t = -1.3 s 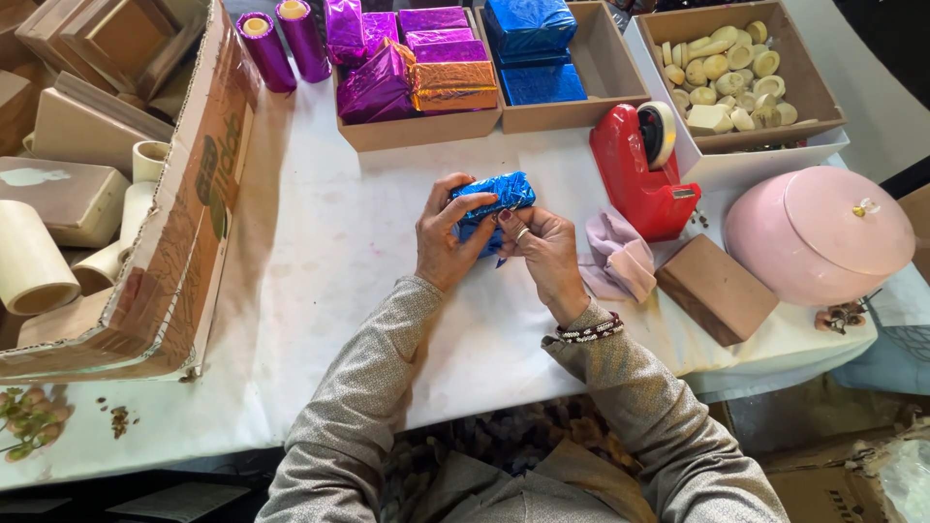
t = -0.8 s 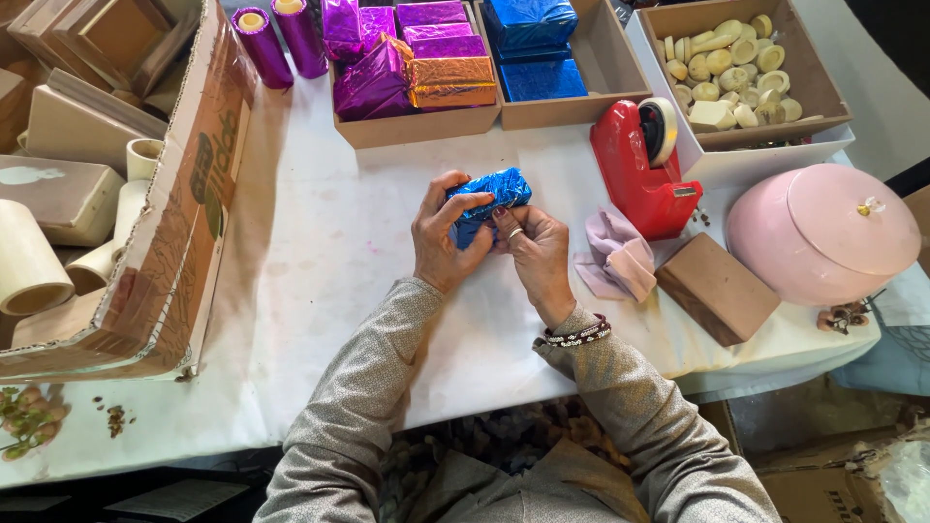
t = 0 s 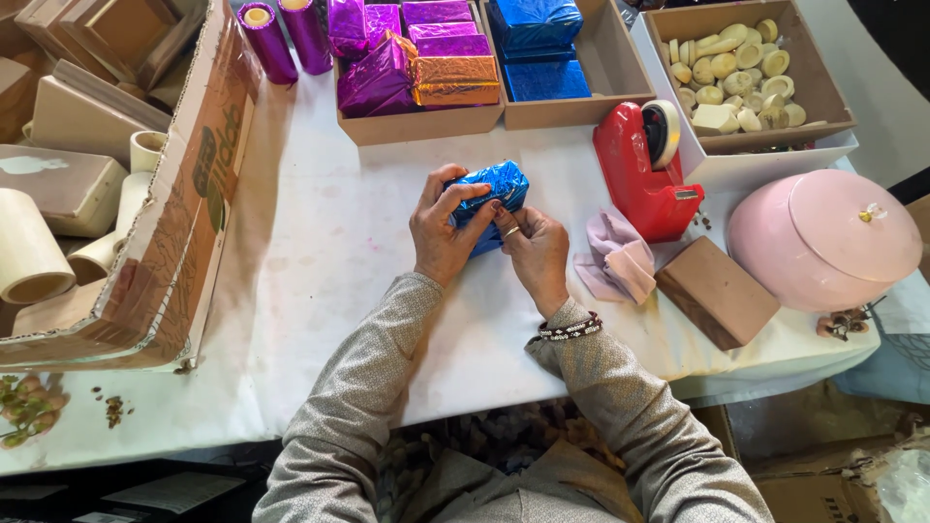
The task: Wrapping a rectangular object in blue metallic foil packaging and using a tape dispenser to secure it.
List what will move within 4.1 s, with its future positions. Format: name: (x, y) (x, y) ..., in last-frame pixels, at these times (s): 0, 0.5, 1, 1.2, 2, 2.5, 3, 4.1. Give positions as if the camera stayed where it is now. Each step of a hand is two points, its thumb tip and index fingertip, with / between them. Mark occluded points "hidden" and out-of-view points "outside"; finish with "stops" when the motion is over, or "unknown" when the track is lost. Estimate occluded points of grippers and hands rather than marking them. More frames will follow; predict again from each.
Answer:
blue foil-wrapped rectangular block: (487, 202) (467, 196) (440, 186) (446, 187) (455, 180) (473, 175) (474, 188) (488, 178)
left hand: (491, 203)/(482, 188) (451, 176)/(439, 167) (400, 163)/(395, 158) (402, 163)/(397, 160) (406, 164)/(379, 154) (429, 178)/(405, 145) (422, 181)/(426, 154) (452, 175)/(444, 157)
right hand: (497, 210)/(503, 232) (534, 171)/(531, 179) (527, 178)/(505, 176) (513, 187)/(499, 177) (495, 205)/(503, 164) (550, 160)/(522, 152) (510, 195)/(512, 158) (523, 172)/(514, 169)

